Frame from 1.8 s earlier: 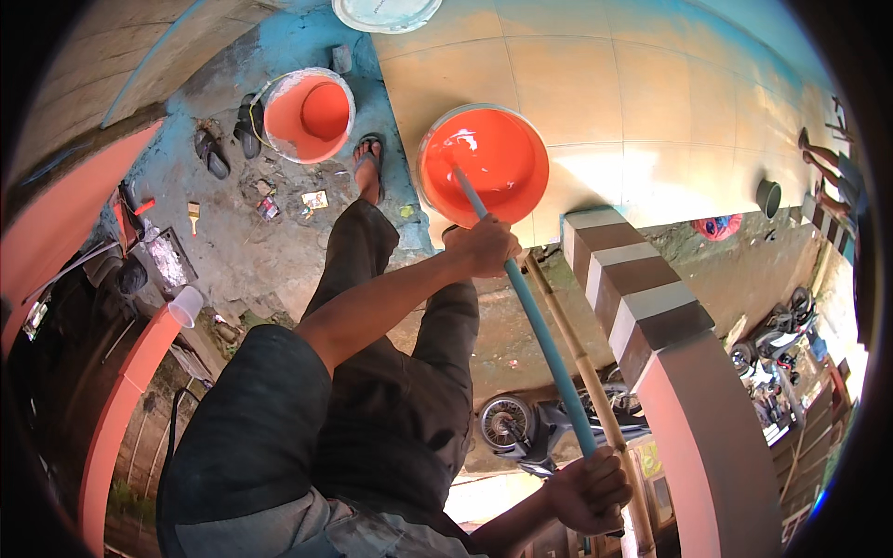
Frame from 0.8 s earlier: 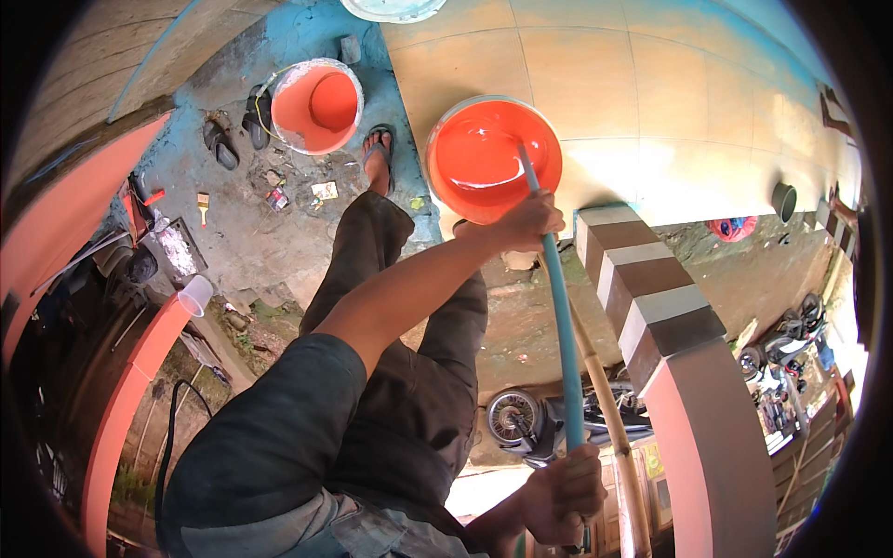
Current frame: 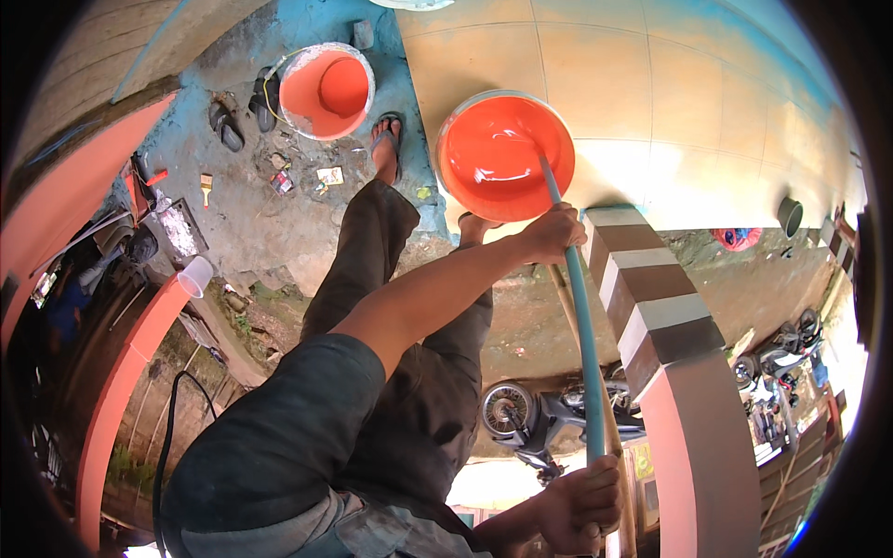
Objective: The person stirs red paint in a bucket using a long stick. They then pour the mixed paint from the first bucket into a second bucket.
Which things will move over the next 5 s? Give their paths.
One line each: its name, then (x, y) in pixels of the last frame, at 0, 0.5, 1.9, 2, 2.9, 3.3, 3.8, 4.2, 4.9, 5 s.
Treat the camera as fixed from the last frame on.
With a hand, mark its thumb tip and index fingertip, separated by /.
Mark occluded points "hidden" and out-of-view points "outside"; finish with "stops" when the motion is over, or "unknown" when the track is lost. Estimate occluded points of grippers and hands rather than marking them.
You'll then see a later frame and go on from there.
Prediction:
long teal stirring stick: (583, 315) (571, 321) (550, 315) (559, 298) (595, 293) (559, 321) (590, 320) (558, 303) (554, 303) (575, 301)
left hand: (568, 252)/(562, 246) (539, 257)/(534, 253) (524, 254)/(516, 250) (536, 232)/(526, 229) (570, 227)/(564, 221) (529, 273)/(525, 265) (566, 273)/(565, 265) (527, 241)/(524, 234) (526, 241)/(520, 233) (549, 233)/(543, 226)
right hand: (590, 534)/(577, 523) (623, 530)/(612, 522) (611, 521)/(601, 513) (610, 517)/(599, 510) (623, 527)/(610, 515) (632, 523)/(614, 514) (623, 533)/(605, 523) (612, 517)/(597, 510) (604, 521)/(592, 513) (601, 523)/(589, 513)

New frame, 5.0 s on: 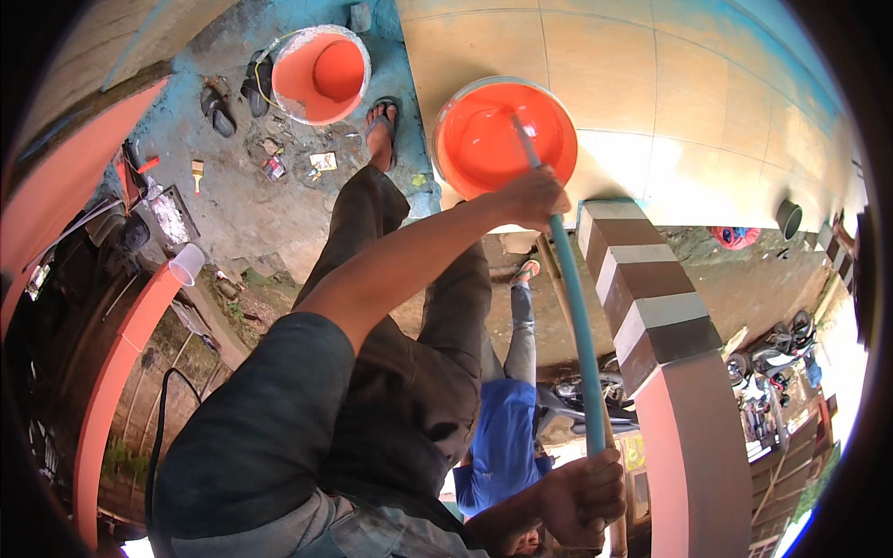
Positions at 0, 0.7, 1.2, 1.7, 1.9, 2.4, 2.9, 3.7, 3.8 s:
long teal stirring stick: (578, 300) (561, 299) (550, 322) (592, 309) (560, 323) (582, 289) (545, 322) stops
left hand: (550, 226)/(545, 219) (532, 227)/(527, 220) (521, 270)/(519, 262) (573, 256)/(572, 249) (533, 278)/(535, 272) (570, 238)/(565, 231) (520, 267)/(517, 260) stops
right hand: (597, 528)/(585, 518) (596, 536)/(577, 524) (616, 535)/(597, 527) (608, 537)/(584, 523) (631, 546)/(605, 533) (621, 543)/(592, 526) (606, 550)/(584, 538) (599, 540)/(587, 535) (600, 538)/(590, 534)

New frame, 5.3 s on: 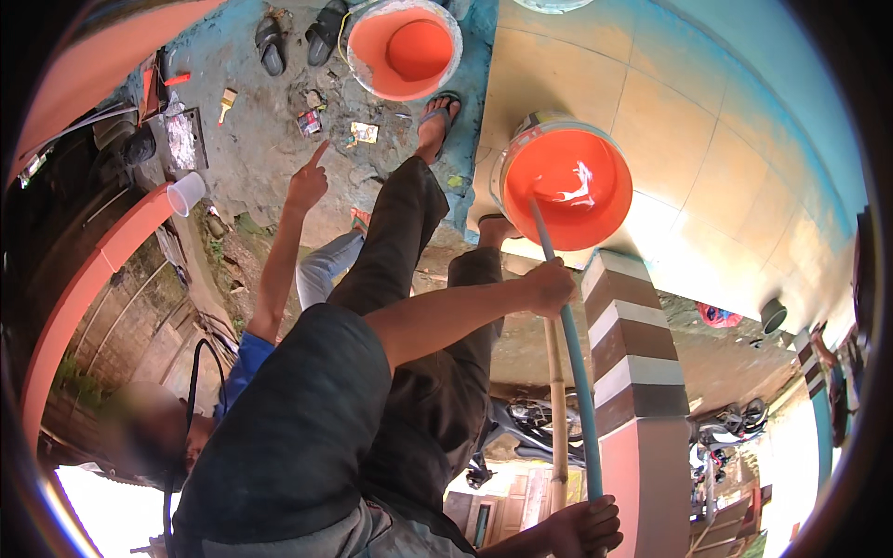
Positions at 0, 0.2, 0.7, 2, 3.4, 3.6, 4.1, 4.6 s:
long teal stirring stick: (576, 356) (598, 341) (581, 371) (611, 354) (609, 347) (598, 360) (604, 336) (585, 354)
left hand: (556, 312)/(556, 307) (572, 290)/(575, 286) (557, 319)/(560, 315) (601, 303)/(601, 297) (599, 284)/(599, 279) (588, 311)/(587, 306) (588, 280)/(590, 273) (563, 313)/(563, 308)
right hand: outside/(584, 548) outside/(603, 545) outside/(577, 550) (583, 557)/(571, 541) outside/(574, 531) outside/(578, 542) (607, 540)/(590, 529) (622, 554)/(602, 535)

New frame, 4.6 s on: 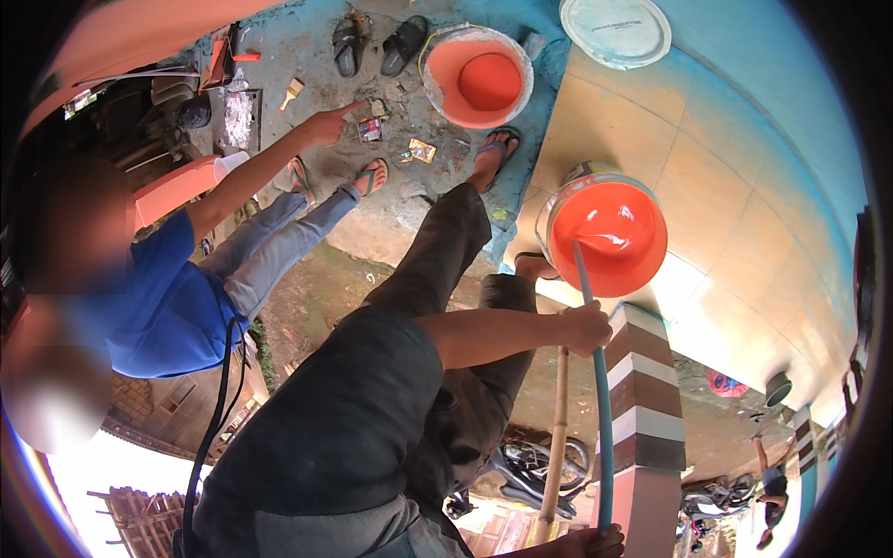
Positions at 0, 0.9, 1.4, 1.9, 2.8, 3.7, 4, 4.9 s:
long teal stirring stick: (603, 391) (614, 378) (616, 396) (629, 380) (605, 400) (598, 405) (630, 381) (597, 414)
left hand: (585, 352)/(586, 346) (597, 343)/(598, 340) (608, 350)/(611, 349) (625, 331)/(625, 330) (603, 346)/(603, 343) (578, 349)/(580, 346) (624, 314)/(623, 308) (588, 352)/(589, 347)

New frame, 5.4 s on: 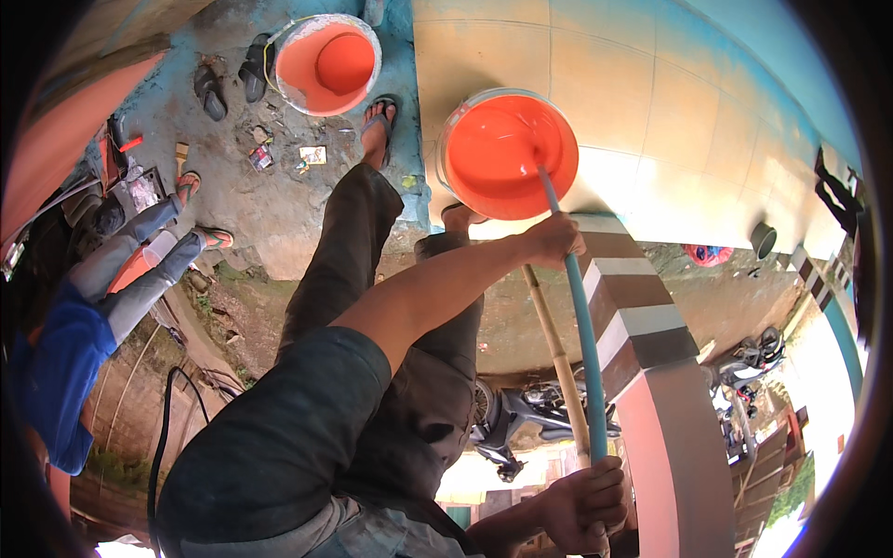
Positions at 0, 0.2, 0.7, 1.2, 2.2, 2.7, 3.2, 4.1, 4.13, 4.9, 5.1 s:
long teal stirring stick: (585, 324) (547, 336) (581, 327) (589, 309) (552, 324) (558, 336) (579, 332) (558, 307) (564, 302) (586, 322) (551, 334)
left hand: (563, 262)/(562, 255) (520, 282)/(519, 274) (556, 274)/(555, 267) (567, 238)/(561, 231) (517, 265)/(513, 259) (527, 287)/(527, 281) (556, 277)/(556, 271) (528, 239)/(523, 232) (537, 237)/(532, 230) (565, 269)/(563, 262) (513, 280)/(513, 275)
right hand: (601, 545)/(585, 521) (589, 534)/(582, 524) (612, 549)/(591, 523) (606, 530)/(590, 518) (620, 531)/(594, 525) (618, 530)/(605, 522) (608, 531)/(599, 524) (605, 530)/(587, 526) (600, 528)/(584, 524) (617, 522)/(599, 521) (612, 526)/(600, 519)

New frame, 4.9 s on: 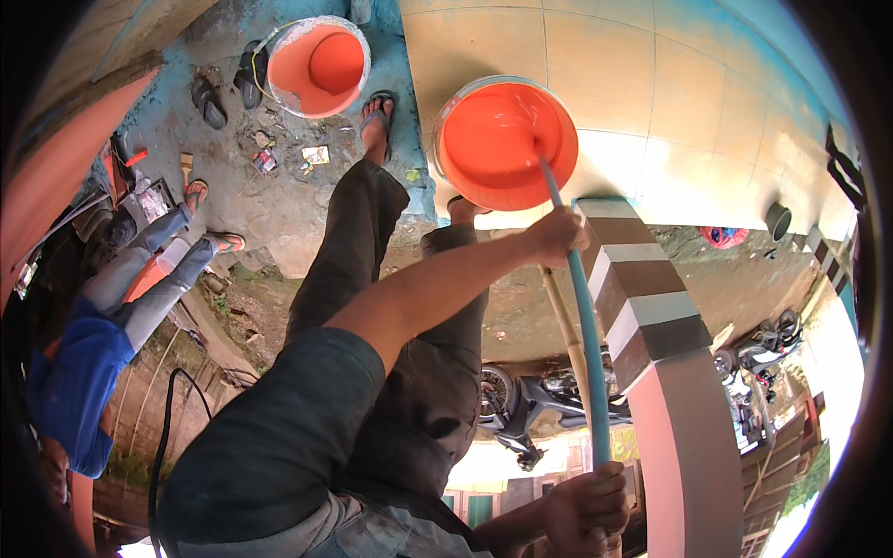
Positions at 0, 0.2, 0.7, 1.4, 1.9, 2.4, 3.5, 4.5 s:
long teal stirring stick: (587, 315) (551, 328) (560, 330) (546, 328) (552, 328) (571, 327) (586, 320) (601, 360)
left hand: (569, 258)/(566, 251) (516, 271)/(516, 266) (541, 275)/(536, 269) (518, 268)/(516, 261) (521, 274)/(521, 266) (549, 274)/(548, 266) (564, 262)/(564, 256) (577, 279)/(574, 273)
right hand: (611, 526)/(595, 523) (607, 529)/(596, 521) (594, 542)/(579, 532) (614, 532)/(592, 528) (604, 538)/(587, 529) (598, 540)/(584, 533) (616, 533)/(599, 524) outside

